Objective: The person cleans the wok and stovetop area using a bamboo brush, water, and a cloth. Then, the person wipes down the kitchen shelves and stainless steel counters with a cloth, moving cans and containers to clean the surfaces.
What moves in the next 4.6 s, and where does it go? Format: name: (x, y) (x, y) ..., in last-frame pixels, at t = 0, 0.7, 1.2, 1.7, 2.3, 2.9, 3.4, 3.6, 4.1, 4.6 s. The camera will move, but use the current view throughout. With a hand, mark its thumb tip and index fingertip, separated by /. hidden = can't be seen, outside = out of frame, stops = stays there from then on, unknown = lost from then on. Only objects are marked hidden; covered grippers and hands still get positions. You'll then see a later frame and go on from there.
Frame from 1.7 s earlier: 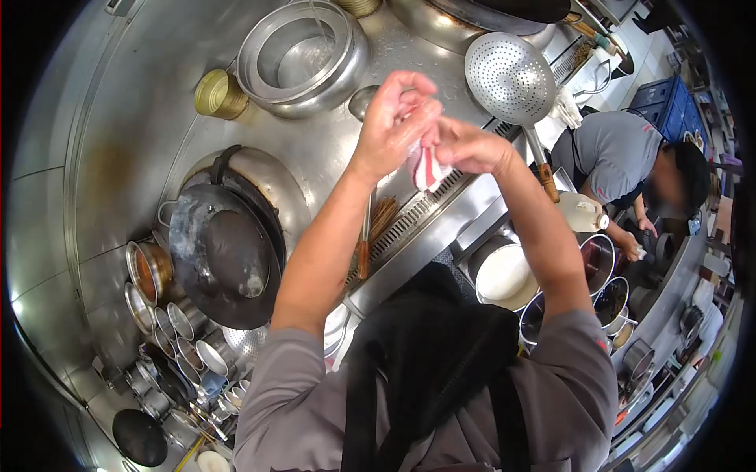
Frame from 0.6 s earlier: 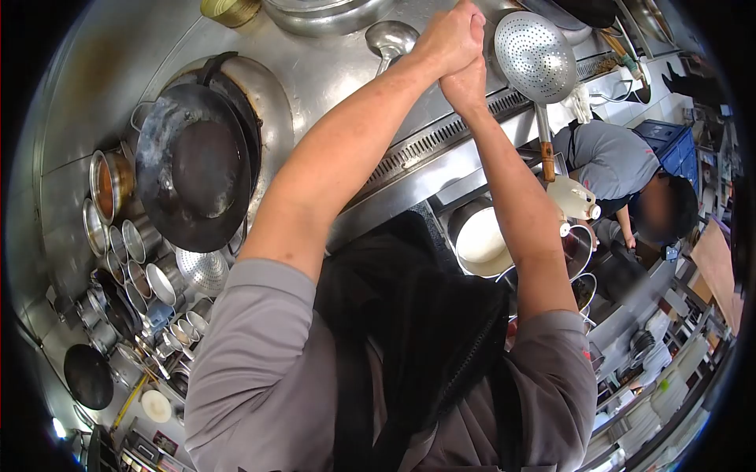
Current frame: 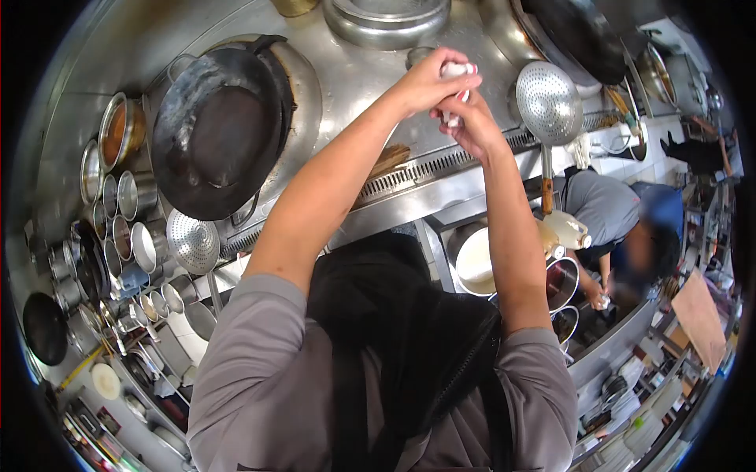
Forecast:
white cloth with red stripes: (455, 90) (309, 224) (262, 311) (356, 267) (370, 271) (362, 234) (354, 230) (355, 228) stops
left hand: (475, 76)/(462, 64) (283, 246)/(296, 203) (243, 323)/(248, 286) (315, 292)/(322, 289) (341, 277)/(326, 253) (325, 262)/(322, 245) (317, 253)/(309, 239) (353, 244)/(337, 224) (334, 235)/(322, 213) (340, 251)/(330, 219)
right hand: (438, 99)/(437, 86) (287, 228)/(303, 213) (234, 356)/(250, 329) (383, 255)/(387, 250) (394, 270)/(397, 260) (396, 225)/(401, 213) (391, 209)/(400, 189) (357, 227)/(360, 203) (381, 200)/(379, 174) (385, 238)/(369, 204)

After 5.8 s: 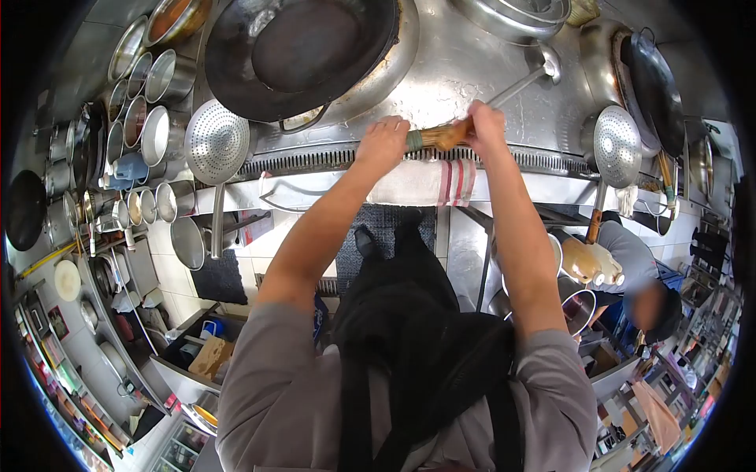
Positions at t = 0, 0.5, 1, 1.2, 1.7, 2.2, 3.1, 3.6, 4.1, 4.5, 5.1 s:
plain white cloth: hidden hidden hidden hidden hidden hidden outside outside (218, 414) (214, 343) (230, 203)
bamboo wok brush: (435, 138) (411, 120) (418, 144) (421, 148) (418, 145) hidden hidden hidden hidden hidden (422, 153)
steel ladle with wooden handle: (510, 92) (483, 119) (461, 122) (462, 122) (463, 114) stops
left hand: (408, 147)/(404, 128) (419, 144)/(395, 128) (439, 173)/(411, 153) (418, 169)/(394, 153) (246, 242)/(245, 248) (228, 347)/(217, 347) outside outside (225, 421)/(224, 408) (203, 356)/(204, 319) (170, 205)/(206, 154)
right hand: (468, 106)/(467, 111) (469, 167)/(479, 153) (443, 183)/(467, 165) (446, 181)/(470, 160) (406, 169)/(420, 145) (271, 233)/(257, 216) (290, 367)/(279, 359) (273, 466)/(264, 461) (223, 424)/(213, 411) (203, 350)/(197, 331) (111, 196)/(92, 150)

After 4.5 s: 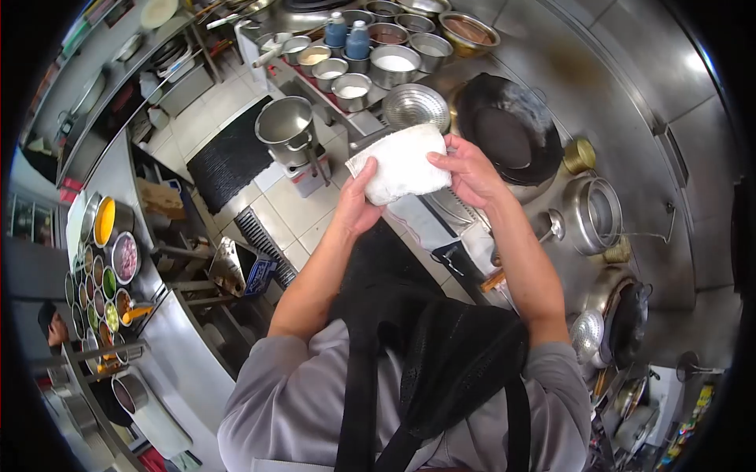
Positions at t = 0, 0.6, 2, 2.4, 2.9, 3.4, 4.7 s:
plain white cloth: (402, 164) (505, 151) (625, 258) (638, 276) (612, 271) (610, 274) (592, 268)
left hand: (366, 156)/(389, 150) (485, 112)/(520, 130) (628, 271)/(634, 260) (639, 289)/(647, 281) (617, 280)/(618, 275) (616, 279)/(617, 273) (599, 275)/(597, 272)
right hand: (431, 154)/(429, 146) (581, 127)/(568, 100) (613, 258)/(612, 252) (630, 281)/(631, 264) (605, 266)/(606, 271) (611, 274)/(611, 269) (585, 262)/(590, 272)

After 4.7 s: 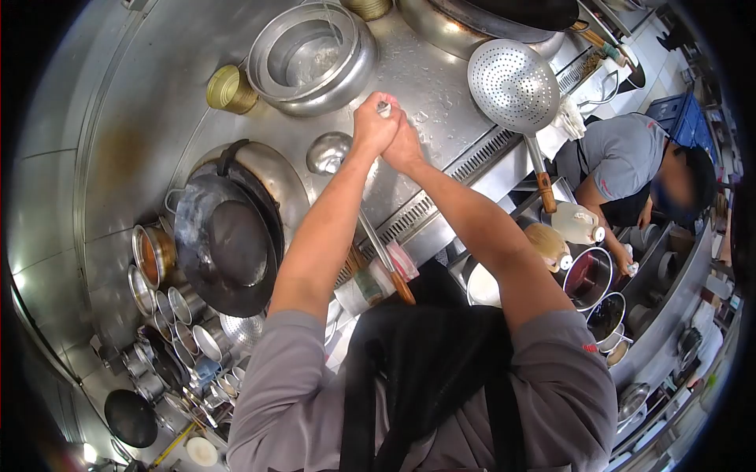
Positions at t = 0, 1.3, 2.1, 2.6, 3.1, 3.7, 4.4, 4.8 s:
plain white cloth: (385, 113) (316, 192) (269, 315) (268, 315) (273, 311) (277, 310) (272, 315) (272, 314)
bamboo wok brush: (363, 275) (363, 275) (314, 268) (332, 275) (213, 256) (213, 262) (208, 234) (218, 302)
left hand: (397, 102)/(393, 100) (288, 188)/(308, 174) (255, 323)/(265, 308) (261, 308)/(262, 302) (268, 309)/(268, 303) (274, 305)/(270, 301) (270, 310)/(267, 305) (266, 309)/(264, 302)
right hand: (375, 134)/(394, 106) (321, 197)/(323, 190) (332, 308)/(318, 282) (343, 307)/(341, 278) (226, 294)/(217, 261) (222, 277)/(223, 257) (221, 248)/(214, 229) (223, 315)/(221, 295)

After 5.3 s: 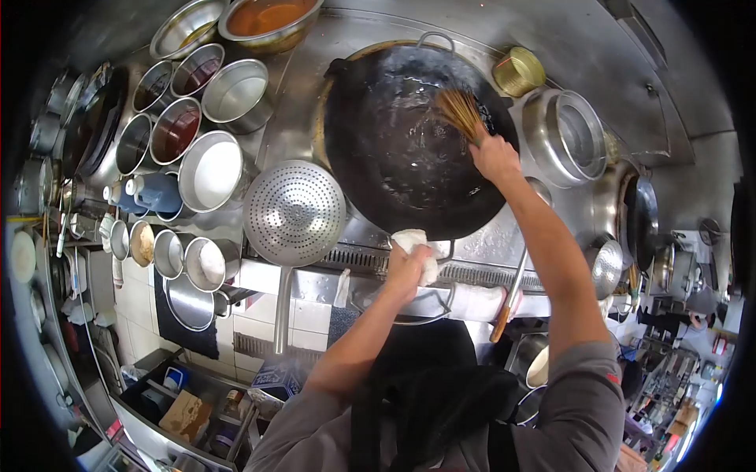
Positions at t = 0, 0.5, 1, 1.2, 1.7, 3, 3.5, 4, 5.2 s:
bamboo wok brush: (464, 118) (387, 171) (371, 113) (357, 158) (401, 200) (395, 198) (442, 103) (421, 204) (429, 169)
right hand: (471, 150)/(480, 130) (411, 199)/(406, 175) (381, 126)/(383, 115) (370, 174)/(373, 169) (431, 227)/(426, 202) (411, 212)/(411, 187) (452, 135)/(458, 111) (441, 225)/(433, 199) (440, 203)/(442, 179)

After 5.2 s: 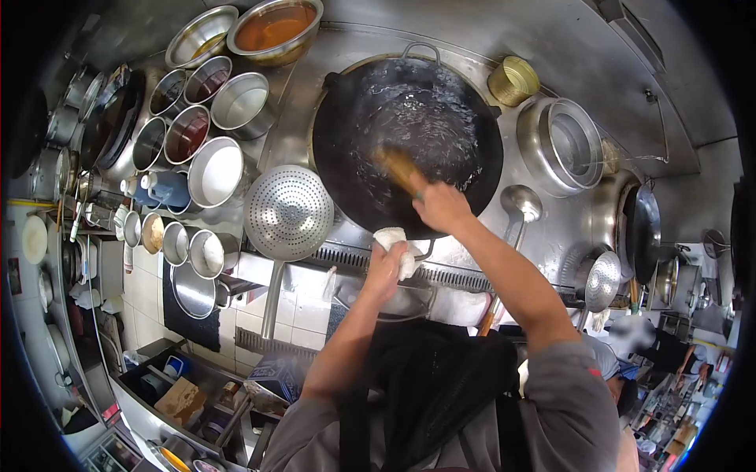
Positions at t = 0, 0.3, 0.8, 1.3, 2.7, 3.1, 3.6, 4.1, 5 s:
plain white cloth: (396, 250) (395, 250) (394, 249) (395, 251) (388, 268) (411, 275) (449, 275) (449, 281) (391, 250)
bamboo wok brush: (405, 175) (445, 130) (388, 204) (401, 114) (522, 267) (492, 211) (527, 204) (540, 223) (483, 288)
large black two-handled wok: (408, 147) (408, 147) (414, 149) (409, 149) (426, 169) (453, 173) (510, 165) (523, 171) (421, 158)
left hand: (404, 245)/(401, 234) (403, 247)/(404, 236) (403, 245)/(401, 234) (400, 247)/(398, 234) (398, 266)/(395, 250) (422, 274)/(409, 256) (459, 274)/(438, 251) (455, 278)/(440, 251) (403, 241)/(400, 233)
right hand: (416, 206)/(420, 185) (457, 158)/(460, 139) (406, 226)/(400, 200) (400, 143)/(409, 131) (504, 310)/(525, 284) (477, 254)/(491, 228) (533, 215)/(515, 200) (536, 269)/(528, 228) (475, 319)/(500, 296)

